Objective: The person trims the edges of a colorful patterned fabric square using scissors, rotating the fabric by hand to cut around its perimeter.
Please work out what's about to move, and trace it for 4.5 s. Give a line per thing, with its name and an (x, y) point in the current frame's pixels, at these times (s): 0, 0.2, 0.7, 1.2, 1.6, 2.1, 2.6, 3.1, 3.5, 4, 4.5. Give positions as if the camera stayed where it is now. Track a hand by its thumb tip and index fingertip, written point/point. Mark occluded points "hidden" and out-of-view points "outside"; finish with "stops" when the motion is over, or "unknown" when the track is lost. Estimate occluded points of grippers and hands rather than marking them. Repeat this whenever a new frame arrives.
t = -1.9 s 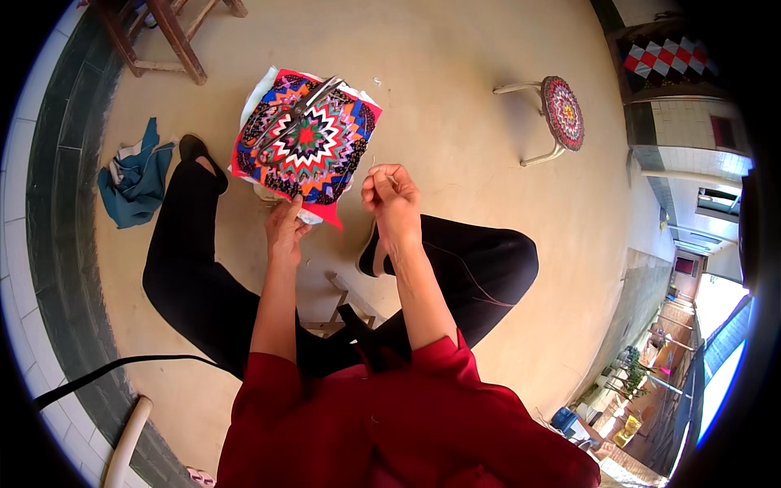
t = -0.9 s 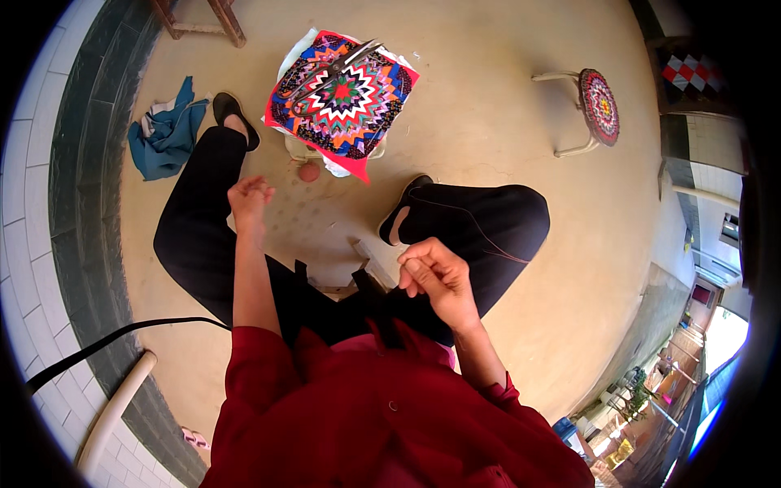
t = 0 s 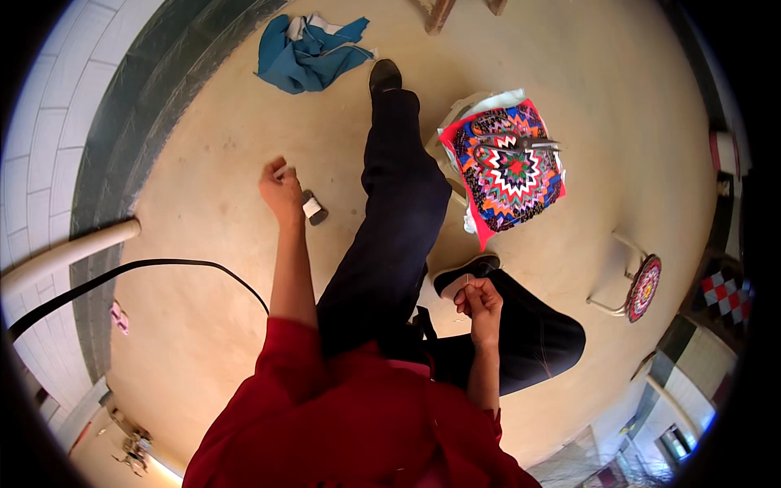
dark thread skein with white label: (312, 207) (315, 206) (315, 216) (309, 111) (514, 249) (597, 344) (587, 352) (569, 342) (558, 332) (546, 323) (531, 328)
sewing needle: (467, 279) (475, 281) (480, 276) (489, 266) (505, 250) (527, 314) (522, 315) (513, 337) (505, 332) (496, 326) (491, 340)
left hand: (289, 168)/(285, 162) (321, 205)/(310, 210) (324, 217)/(305, 223) (321, 115)/(321, 109) (464, 200)/(498, 194) (556, 280)/(564, 264) (551, 301)/(557, 276) (540, 282)/(545, 280) (536, 283)/(542, 282) (526, 279)/(529, 277) (518, 309)/(522, 286)
right hand: (469, 286)/(464, 288) (474, 289)/(470, 292) (461, 286)/(458, 286) (491, 239)/(483, 238) (513, 277)/(515, 264) (525, 333)/(526, 329) (520, 329)/(524, 320) (512, 337)/(523, 330) (507, 336)/(520, 336) (537, 310)/(555, 295) (545, 300)/(534, 285)

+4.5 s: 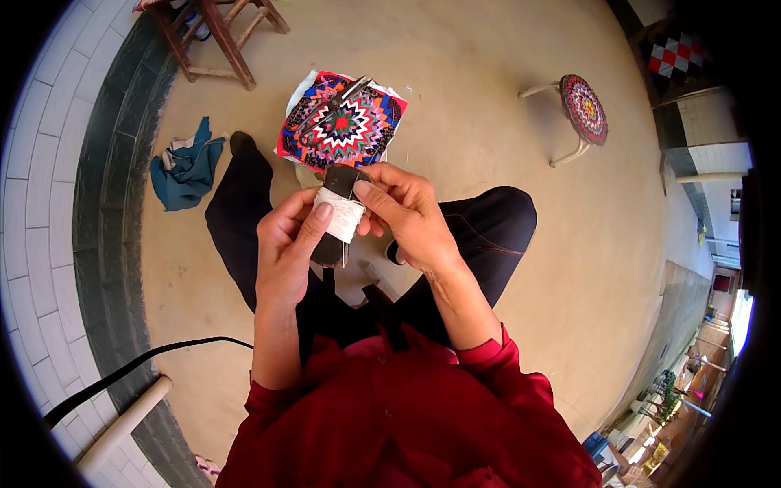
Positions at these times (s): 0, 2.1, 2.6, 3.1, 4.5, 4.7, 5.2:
large metal scissors: (337, 101) (337, 101) (337, 101) (343, 106) (400, 168) (394, 162) (409, 137)
dark thread skein with white label: (338, 215) (197, 191) hidden hidden hidden hidden hidden
left hand: (328, 211)/(336, 193) (204, 218)/(186, 199) (274, 283)/(275, 280) (219, 230)/(218, 227) (302, 133)/(302, 133) (297, 134)/(297, 129) (294, 119)/(294, 115)
right hand: (360, 185)/(346, 184) (347, 186)/(335, 178) (367, 202)/(364, 203) (328, 127)/(343, 145) (380, 184)/(386, 187) (371, 167)/(377, 175) (380, 158)/(394, 157)

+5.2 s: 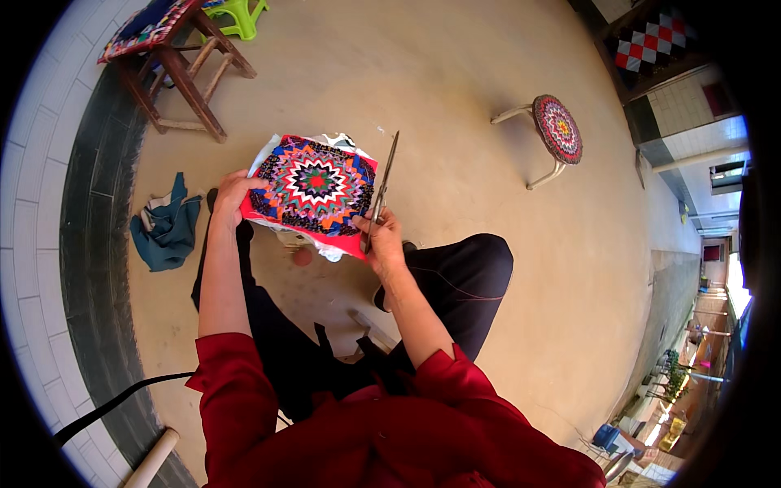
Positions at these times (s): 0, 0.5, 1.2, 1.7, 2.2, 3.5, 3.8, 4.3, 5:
colorful star-patterned fabric square: (315, 185) (286, 199) (329, 278) (340, 284) (345, 280) (341, 282) (346, 276) (348, 271) (348, 255)
large metal scissors: (381, 195) (395, 191) (434, 235) (439, 241) (445, 232) (422, 393) (487, 281) (455, 223) (441, 179)
left hand: (263, 181)/(262, 176) (211, 230)/(207, 210) (278, 330)/(272, 322) (291, 340)/(301, 340) (326, 353)/(325, 361) (330, 368)/(328, 362) (294, 325)/(297, 324) (289, 295)/(287, 282) (273, 268)/(269, 243)
right hand: (353, 218)/(367, 215) (364, 233)/(382, 222) (417, 267)/(434, 258) (424, 275)/(437, 266) (433, 265)/(443, 257) (443, 414)/(448, 395) (468, 298)/(474, 300) (433, 224)/(434, 231) (418, 203)/(425, 197)

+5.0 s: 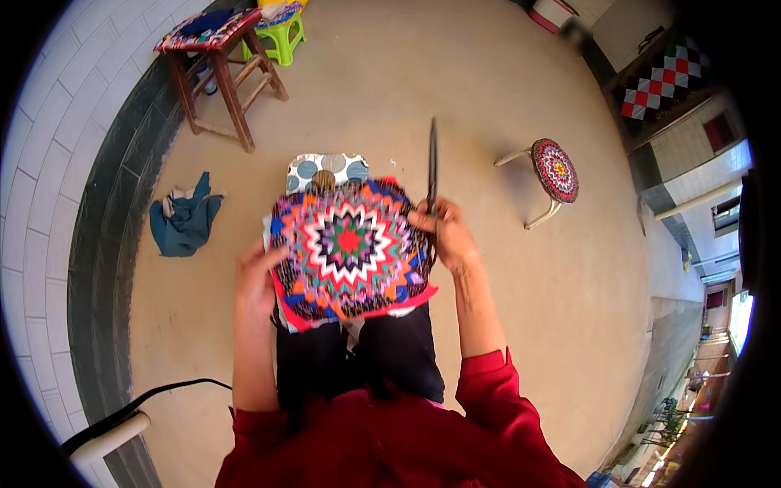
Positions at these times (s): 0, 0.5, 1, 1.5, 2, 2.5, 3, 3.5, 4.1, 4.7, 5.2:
colorful star-patterned fabric square: (349, 245) (334, 152) (332, 203) (328, 201) (327, 201) (328, 199) (333, 194) (327, 214) (347, 272) stops
large metal scissors: (432, 193) (421, 130) (392, 195) (385, 186) (386, 187) (386, 186) (394, 176) (425, 154) (472, 254) (408, 389) (384, 380)
left hand: (286, 247)/(286, 229) (283, 149)/(279, 129) (287, 206)/(284, 204) (284, 204)/(281, 201) (282, 200)/(279, 197) (286, 200)/(282, 200) (286, 195)/(281, 194) (248, 224)/(245, 226) (309, 323)/(315, 331) (324, 350)/(320, 353) (322, 354)/(318, 358)
right hand: (412, 213)/(419, 210) (397, 144)/(408, 138) (375, 206)/(385, 203) (368, 197)/(380, 194) (367, 199)/(380, 197) (372, 199)/(380, 196) (379, 190)/(386, 185) (404, 184)/(413, 172) (456, 278)/(448, 270) (415, 406)/(418, 402) (384, 400)/(398, 392)

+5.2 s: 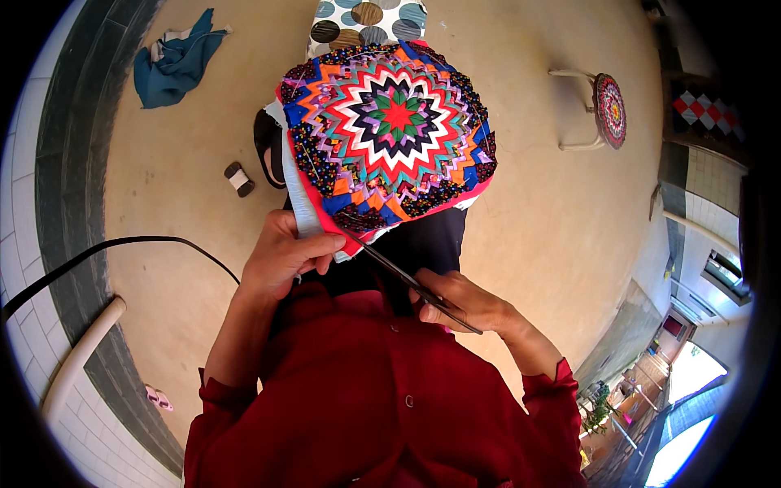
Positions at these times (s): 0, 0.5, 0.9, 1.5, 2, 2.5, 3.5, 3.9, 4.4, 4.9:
large metal scissors: (412, 283) (403, 274) (393, 274) (390, 265) (386, 259) (384, 258) (378, 251) (381, 258) (379, 252) (374, 248)
right hand: (414, 315)/(423, 301) (399, 308)/(423, 292) (386, 301)/(410, 290) (383, 288)/(404, 278) (378, 278)/(396, 265) (375, 280)/(400, 273) (367, 271)/(390, 264) (374, 283)/(397, 274) (374, 273)/(401, 273) (368, 269)/(392, 269)

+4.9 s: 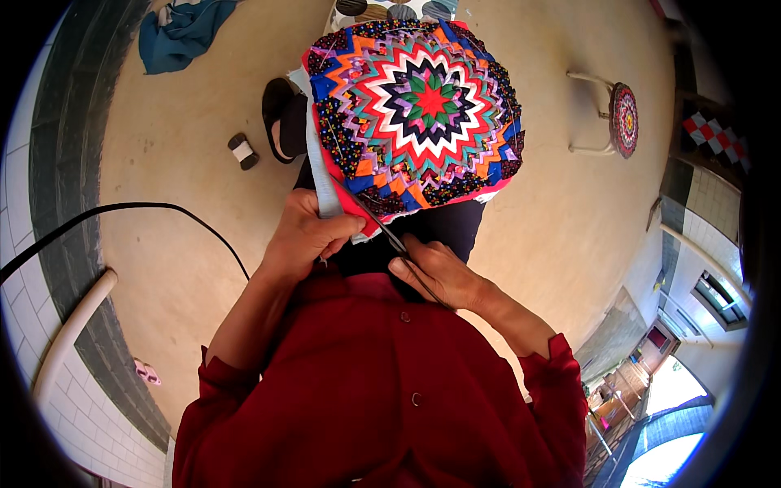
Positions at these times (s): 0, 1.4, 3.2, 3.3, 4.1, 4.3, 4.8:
large metal scissors: (394, 240) (389, 240) (387, 238) (387, 238) (383, 231) (382, 229) (379, 225)
left hand: (362, 221)/(353, 232) (354, 213)/(345, 225) (354, 209)/(356, 215) (355, 209)/(356, 215) unknown
right hand: (389, 263)/(410, 264) (380, 263)/(401, 265) (376, 264)/(397, 265) (376, 265)/(397, 265) (370, 256)/(389, 256) (372, 254)/(389, 249) (368, 246)/(381, 245)

